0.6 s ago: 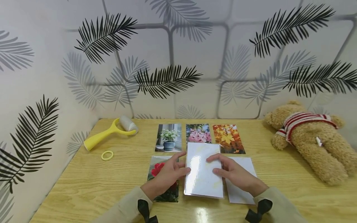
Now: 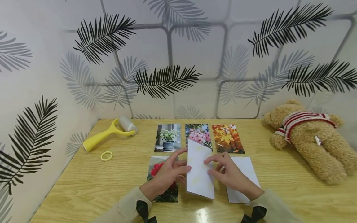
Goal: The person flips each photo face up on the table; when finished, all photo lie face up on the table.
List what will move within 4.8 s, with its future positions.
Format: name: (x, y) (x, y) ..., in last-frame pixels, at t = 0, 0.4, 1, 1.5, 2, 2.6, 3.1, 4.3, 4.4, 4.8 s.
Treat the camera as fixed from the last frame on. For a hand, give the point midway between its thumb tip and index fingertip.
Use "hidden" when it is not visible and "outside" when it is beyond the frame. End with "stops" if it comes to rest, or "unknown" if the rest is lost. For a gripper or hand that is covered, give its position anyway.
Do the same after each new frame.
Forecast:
photo of pale reed plumes on a reddish background: (200, 169) (199, 174) (199, 178) (202, 180) (203, 181) (202, 181) (201, 178) stops
left hand: (190, 153) (193, 154) (200, 164) (201, 176) (196, 178) (194, 178) (200, 174) (230, 182) stops
right hand: (205, 162) (202, 163) (206, 151) (205, 161) (208, 169) (208, 171) (220, 165) (255, 165) (256, 165) (256, 161)

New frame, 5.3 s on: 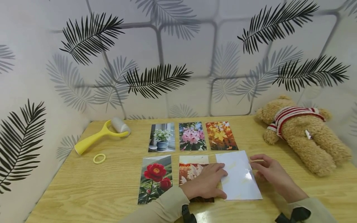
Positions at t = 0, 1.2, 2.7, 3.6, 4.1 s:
photo of a red off-road vehicle in a desert: (238, 175) (239, 167) (236, 173) (238, 178) (233, 177)
left hand: (224, 179) (221, 155) (231, 170) (226, 178) (222, 178)
right hand: (245, 157) (236, 155) (240, 148) (238, 164) (235, 167)

